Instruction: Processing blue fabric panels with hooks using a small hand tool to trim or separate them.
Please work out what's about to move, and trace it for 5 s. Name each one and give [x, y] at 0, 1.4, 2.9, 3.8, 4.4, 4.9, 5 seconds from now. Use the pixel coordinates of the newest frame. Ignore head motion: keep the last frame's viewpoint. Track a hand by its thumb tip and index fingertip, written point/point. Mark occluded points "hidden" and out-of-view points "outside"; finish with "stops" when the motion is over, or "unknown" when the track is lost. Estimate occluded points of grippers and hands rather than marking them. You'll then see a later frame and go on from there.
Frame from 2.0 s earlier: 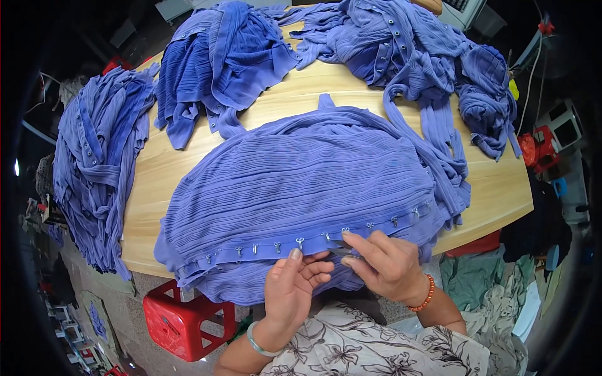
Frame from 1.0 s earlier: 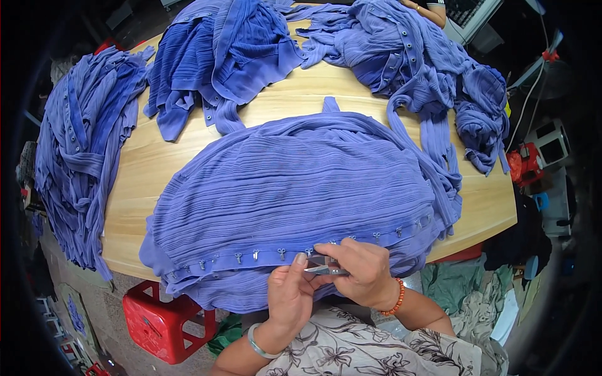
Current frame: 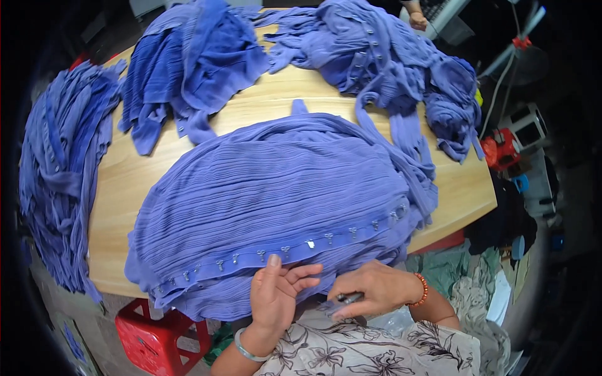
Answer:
small metal thread snips: [346, 298] [341, 249] [354, 244] [357, 242] [350, 238] stops
blue ribbed garment with hook strip: [275, 199] [297, 202] [299, 199] [296, 198] [300, 193] stops
left hand: [273, 255]/[299, 256] [311, 245]/[323, 235] [315, 241]/[331, 233] [330, 242]/[332, 229] [325, 242]/[327, 228] stops
right hand: [340, 317]/[335, 300] [345, 257]/[348, 230] [357, 256]/[361, 228] [365, 250]/[358, 224] [359, 245]/[350, 225] stops

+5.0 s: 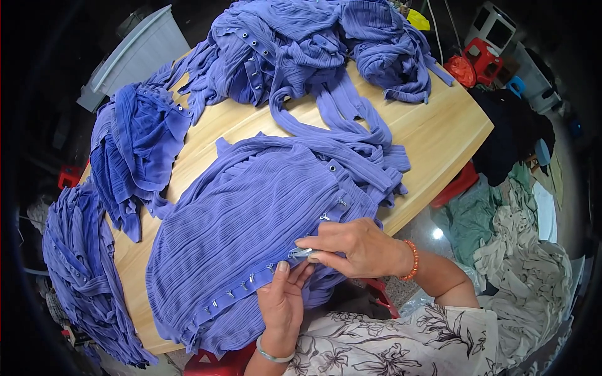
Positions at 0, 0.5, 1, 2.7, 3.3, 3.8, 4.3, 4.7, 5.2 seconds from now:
small metal thread snips: [303, 253] [300, 254] [298, 249] [343, 244] [310, 260] [297, 260] [300, 263] [297, 264] [345, 223]
left hand: [280, 263]/[283, 247] [280, 264]/[282, 249] [277, 263]/[285, 250] [287, 256]/[284, 246] [282, 269]/[280, 264] [286, 272]/[287, 269] [296, 277]/[295, 272] [293, 278]/[293, 274] [346, 295]/[340, 291]
right hand: [317, 257]/[298, 241] [312, 258]/[299, 246] [310, 256]/[296, 244] [327, 253]/[326, 246] [320, 269]/[307, 244] [311, 267]/[296, 246] [314, 268]/[300, 249] [314, 268]/[298, 252] [347, 233]/[344, 206]

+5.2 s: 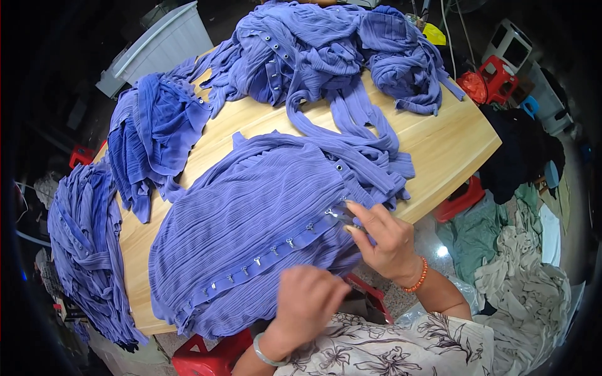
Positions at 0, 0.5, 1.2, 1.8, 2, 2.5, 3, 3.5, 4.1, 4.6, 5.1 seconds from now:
small metal thread snips: [348, 219] [343, 223] [338, 235] [335, 238] [335, 238] [317, 241] [335, 222] [367, 207] [360, 204] [370, 198] [372, 194]
blue ribbed garment with hook strip: [252, 220] [254, 218] [256, 217] [255, 218] [256, 217] [255, 219] [255, 219] [260, 214] [261, 210] stops
left hand: [342, 291]/[337, 285] [304, 240]/[297, 226] [294, 245]/[295, 240] [302, 239]/[298, 227] [298, 241]/[299, 232] [301, 252]/[301, 247] [355, 296]/[354, 293] [313, 261]/[308, 239] [316, 251]/[314, 237] [327, 261]/[333, 254] [329, 255]/[328, 249]
right hand: [349, 229]/[349, 202] [350, 235]/[348, 210] [345, 246]/[341, 220] [339, 247]/[337, 223] [339, 248]/[336, 224] [327, 252]/[320, 226] [340, 232]/[338, 208] [353, 205]/[352, 194] [341, 208]/[346, 200] [353, 203]/[352, 204] [356, 200]/[353, 204]

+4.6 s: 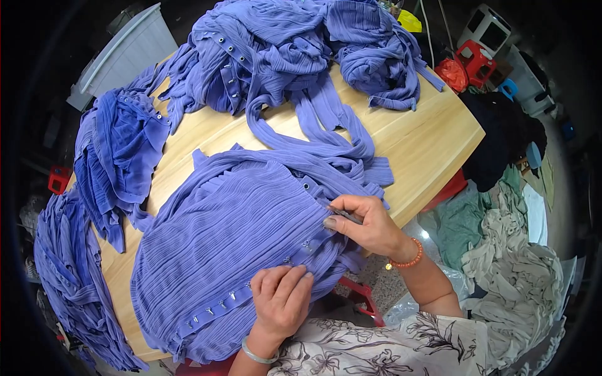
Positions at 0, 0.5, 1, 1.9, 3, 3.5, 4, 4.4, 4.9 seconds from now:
small metal thread snips: [344, 214] [346, 210] [345, 213] [340, 215] [307, 243] [332, 218] [346, 203] [354, 200] [363, 209]
blue ribbed garment with hook strip: [230, 241] [229, 241] [227, 243] [228, 240] [229, 242] [230, 240] [233, 238] [233, 240] [206, 255]
left hand: [305, 283]/[309, 277] [306, 278]/[303, 275] [313, 247]/[305, 238] [298, 249]/[296, 249] [311, 260]/[304, 259] [318, 273]/[310, 260] unknown
right hand: [325, 223]/[325, 221] [329, 219]/[326, 223] [327, 224]/[328, 225] [322, 223]/[320, 220] [322, 250]/[314, 228] [315, 226]/[320, 218] [327, 214]/[322, 217] [332, 212]/[329, 215] [337, 208]/[341, 207]

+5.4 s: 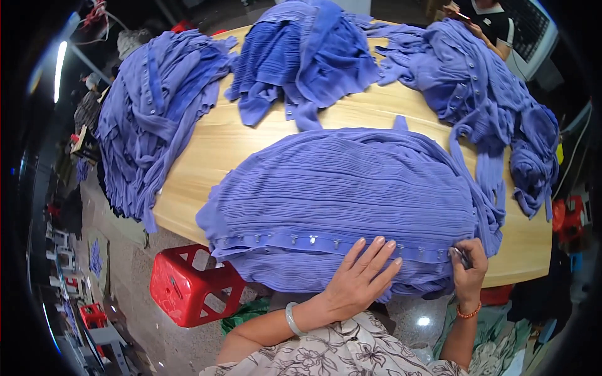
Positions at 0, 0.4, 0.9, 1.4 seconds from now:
blue ribbed garment with hook strip: [340, 196] [331, 196] [344, 191] [370, 199]
left hand: [385, 283]/[398, 258] [360, 285]/[364, 260] [286, 261]/[276, 239] [269, 219]/[268, 207]
right hand: [454, 250]/[458, 250] [462, 244]/[465, 241] [442, 247]/[449, 238] [472, 218]/[468, 216]

